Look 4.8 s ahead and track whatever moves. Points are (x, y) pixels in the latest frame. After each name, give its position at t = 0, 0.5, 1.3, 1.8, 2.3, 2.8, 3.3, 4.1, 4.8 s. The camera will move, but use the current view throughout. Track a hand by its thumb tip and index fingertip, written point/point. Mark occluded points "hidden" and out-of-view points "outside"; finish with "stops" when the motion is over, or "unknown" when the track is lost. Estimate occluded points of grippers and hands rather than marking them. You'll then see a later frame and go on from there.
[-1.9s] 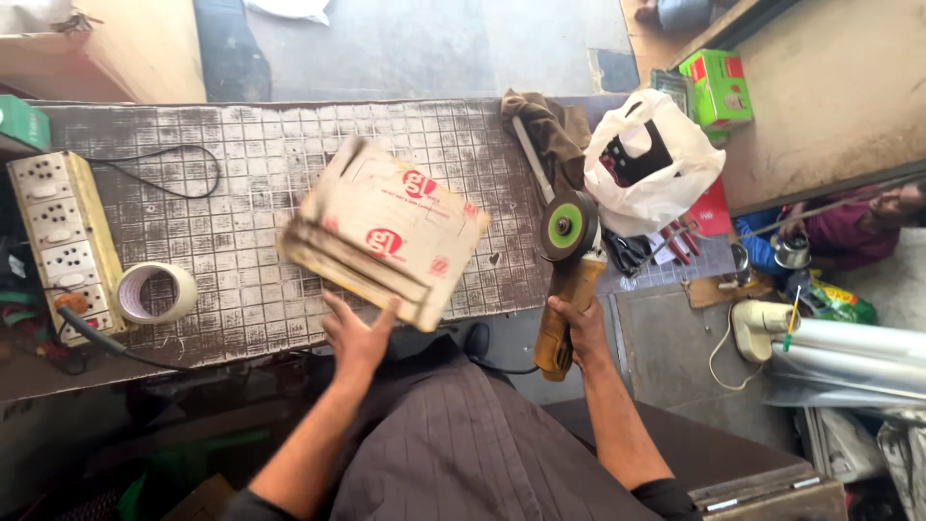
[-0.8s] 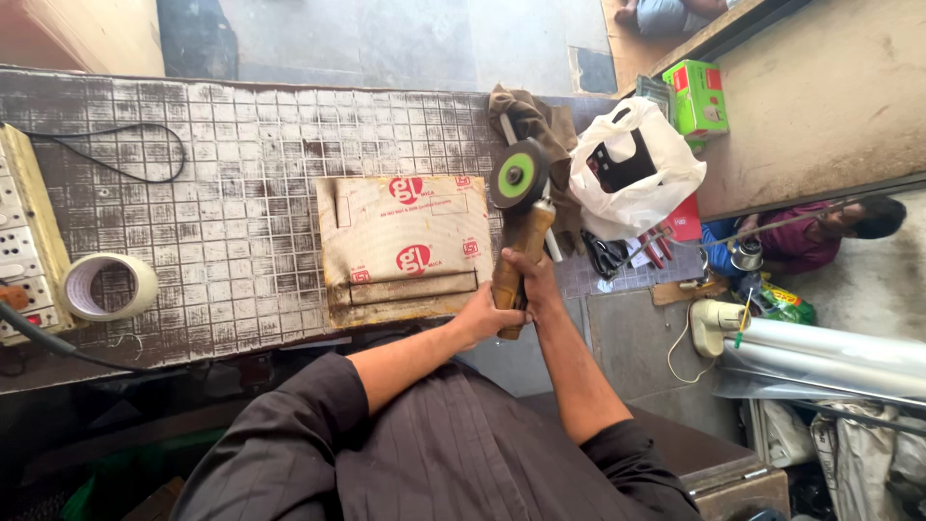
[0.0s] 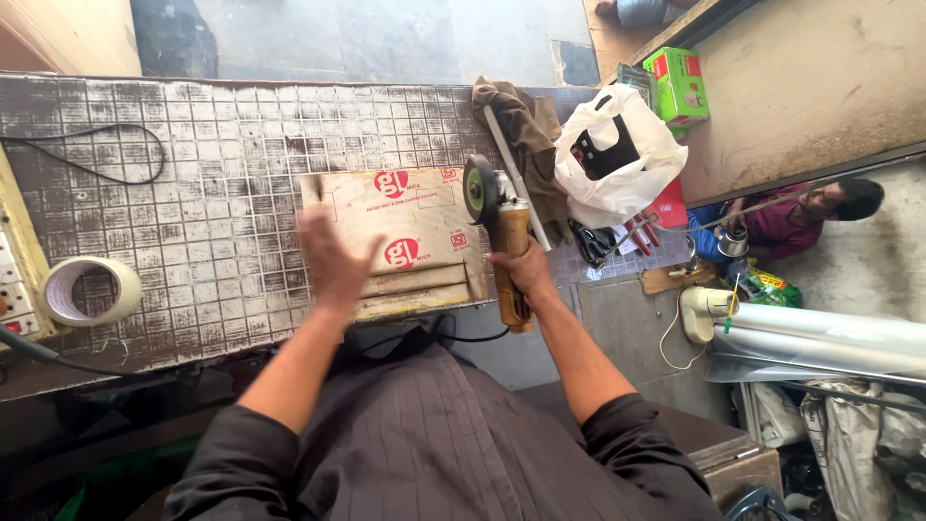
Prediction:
yellow angle grinder with green disc: (508, 239) (501, 237) (502, 233) (502, 231) (501, 229) (500, 224) stops
left hand: (392, 237)/(330, 199) (370, 236)/(295, 196) (370, 234)/(299, 196) stops

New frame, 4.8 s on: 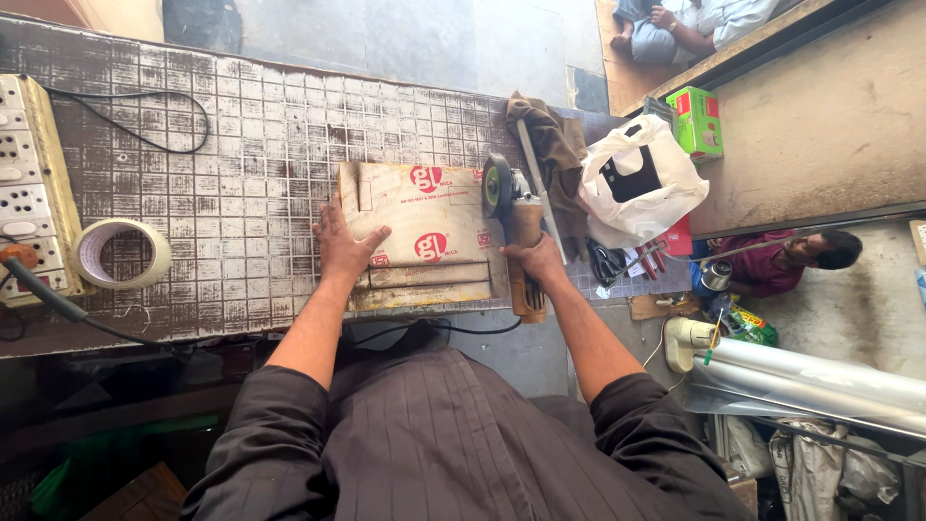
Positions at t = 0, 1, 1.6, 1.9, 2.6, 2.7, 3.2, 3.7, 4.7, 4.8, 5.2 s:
yellow angle grinder with green disc: (522, 232) (522, 238) (521, 235) (521, 235) (508, 230) stops
left hand: (394, 226)/(332, 188) (394, 224)/(331, 185) (395, 225)/(332, 186) (394, 225)/(332, 184) (411, 223)/(344, 188) stops
right hand: (500, 249)/(518, 236) (500, 253)/(518, 240) (499, 251)/(516, 239) (500, 248)/(517, 236) (489, 249)/(503, 235) (486, 249)/(503, 234) (485, 249)/(503, 235) (485, 248)/(501, 233) stops

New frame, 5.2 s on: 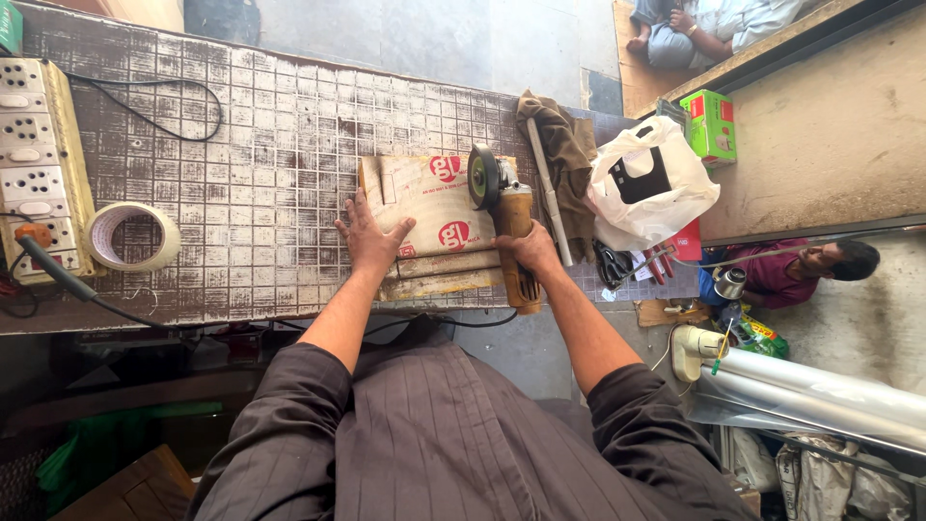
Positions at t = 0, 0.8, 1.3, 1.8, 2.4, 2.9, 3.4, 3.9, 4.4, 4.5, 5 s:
right hand: (490, 240)/(507, 225) (493, 240)/(524, 209) stops

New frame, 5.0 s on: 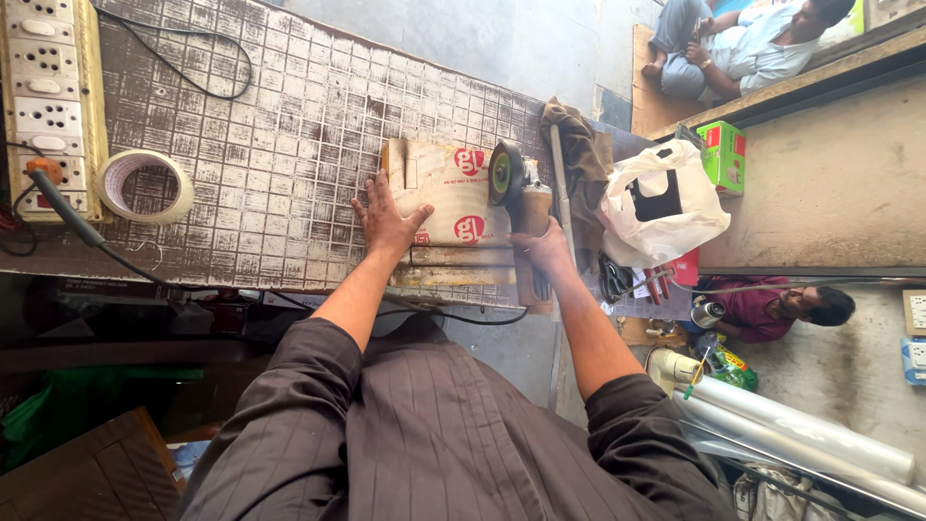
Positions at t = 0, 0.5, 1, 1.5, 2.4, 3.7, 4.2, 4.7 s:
wooden board with red logos: (459, 214) (458, 214) (441, 172) (452, 179) stops
yellow angle grinder with green disc: (528, 220) (558, 232) (560, 326) (560, 290) (558, 249) (542, 249) stops
left hand: (439, 205)/(377, 162) (434, 202)/(371, 154) (422, 139)/(417, 67) (507, 345)/(494, 298) (498, 283)/(482, 254) (458, 256)/(453, 238) stops
right hand: (506, 235)/(532, 217) (538, 244)/(553, 231) (543, 334)/(557, 325) (539, 300)/(548, 293) (540, 266)/(548, 251) (529, 268)/(537, 253) (527, 267)/(538, 250) (526, 268)/(542, 243)

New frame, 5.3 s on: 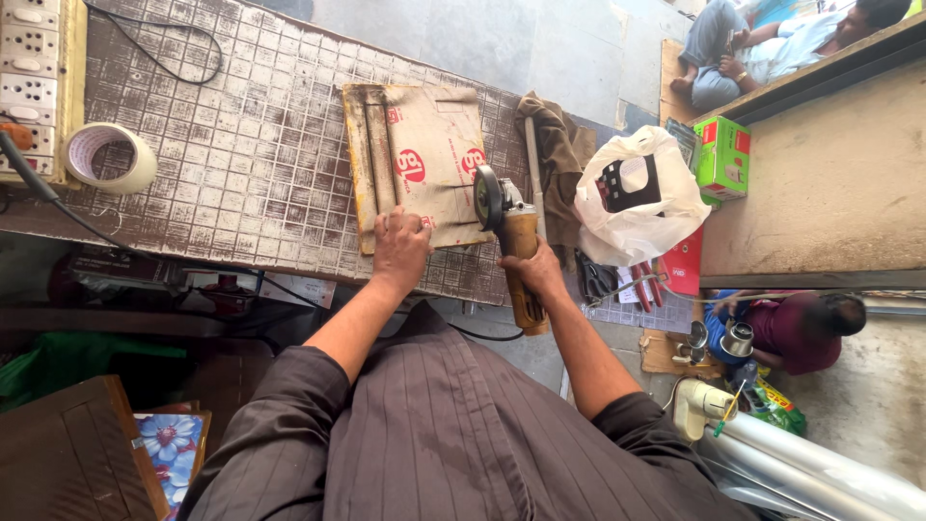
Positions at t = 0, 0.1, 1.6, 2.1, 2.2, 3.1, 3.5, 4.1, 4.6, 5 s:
left hand: (431, 250)/(425, 234) (431, 249)/(426, 233) (438, 245)/(435, 220) (438, 241)/(432, 214) (438, 240)/(432, 210) (440, 242)/(433, 201) (441, 243)/(429, 204) stops

